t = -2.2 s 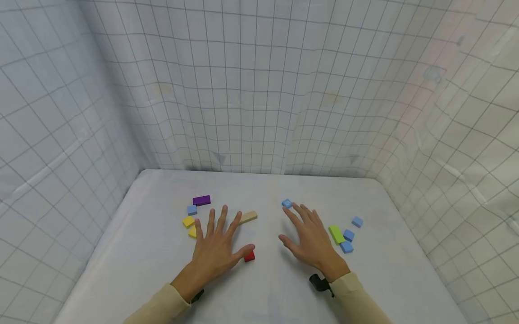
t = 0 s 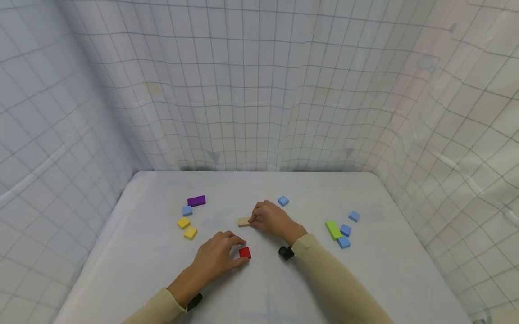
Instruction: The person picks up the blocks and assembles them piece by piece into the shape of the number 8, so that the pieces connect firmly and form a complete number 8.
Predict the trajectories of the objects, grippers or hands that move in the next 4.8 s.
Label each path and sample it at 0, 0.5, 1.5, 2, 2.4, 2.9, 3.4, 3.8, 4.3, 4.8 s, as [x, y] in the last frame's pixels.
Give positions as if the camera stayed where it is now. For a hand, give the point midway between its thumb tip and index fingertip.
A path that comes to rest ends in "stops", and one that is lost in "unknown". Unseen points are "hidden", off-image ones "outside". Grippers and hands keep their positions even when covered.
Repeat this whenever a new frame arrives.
long natural wood block: [248, 221] [258, 228] [267, 236] stops
red square block: [245, 254] [245, 253] [246, 247] [245, 238] [245, 233] [247, 230] stops
left hand: [238, 254] [238, 256] [238, 250] [238, 240] [239, 236] [240, 232] [242, 231] stops
right hand: [243, 224] [252, 230] [262, 239] stops

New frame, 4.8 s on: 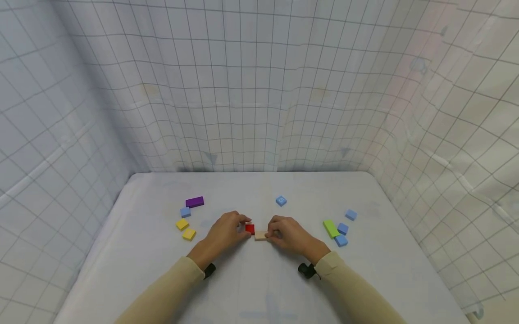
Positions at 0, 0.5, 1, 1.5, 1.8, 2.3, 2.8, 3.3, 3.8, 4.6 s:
yellow square block: [189, 234] [189, 234] [189, 234] [189, 234] [189, 234] [190, 235] [194, 236] [199, 237] [207, 239] [216, 239]
left hand: [242, 229] [232, 229] [214, 226] [198, 227] [191, 232] [187, 236] [188, 238] [193, 239] [201, 241] [210, 242]

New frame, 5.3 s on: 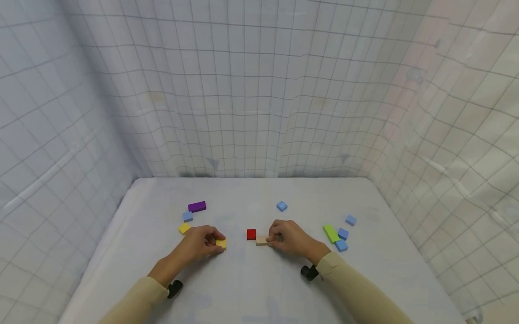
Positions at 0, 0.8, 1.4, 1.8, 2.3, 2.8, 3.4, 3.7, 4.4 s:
yellow square block: [221, 244] [228, 246] [235, 246] [238, 246] [244, 248] [247, 247] stops
left hand: [216, 246] [222, 248] [230, 248] [234, 249] [239, 249] [241, 249] stops

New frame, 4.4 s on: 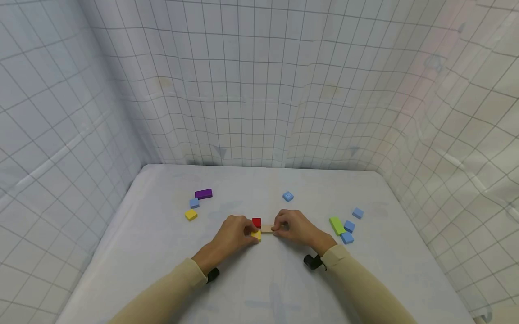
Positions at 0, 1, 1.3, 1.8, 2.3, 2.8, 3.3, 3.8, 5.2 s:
light blue square block: [288, 196] [288, 196] [288, 196] [288, 196] [288, 197] [288, 197] [287, 198] [286, 202] [286, 217]
right hand: [266, 233] [266, 231] [265, 230] [273, 212] [281, 198] [280, 198] [280, 199] [280, 203] [279, 219]

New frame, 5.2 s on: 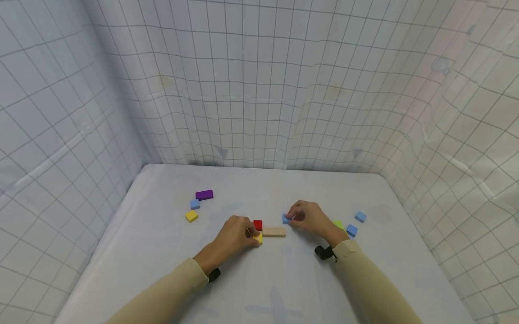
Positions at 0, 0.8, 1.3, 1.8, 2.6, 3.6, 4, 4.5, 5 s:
right hand: [280, 221] [283, 226] [283, 227] [281, 225] [281, 226] [281, 226] [288, 221] [307, 223] [329, 235]

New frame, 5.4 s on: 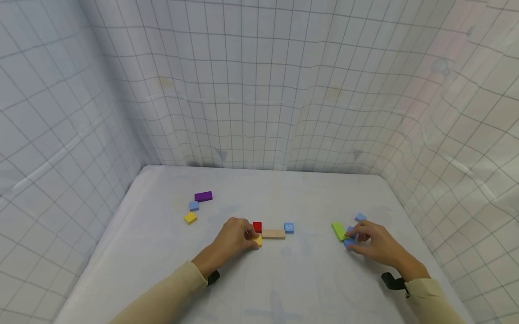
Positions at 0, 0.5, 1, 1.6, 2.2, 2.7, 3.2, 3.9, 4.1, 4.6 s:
light blue square block: [349, 242] [349, 243] [348, 245] [344, 246] [339, 248] [332, 248] [323, 247] [313, 246] [310, 245] [303, 244]
right hand: [339, 243] [340, 245] [340, 248] [336, 250] [331, 252] [324, 252] [316, 251] [306, 250] [304, 250] [298, 249]

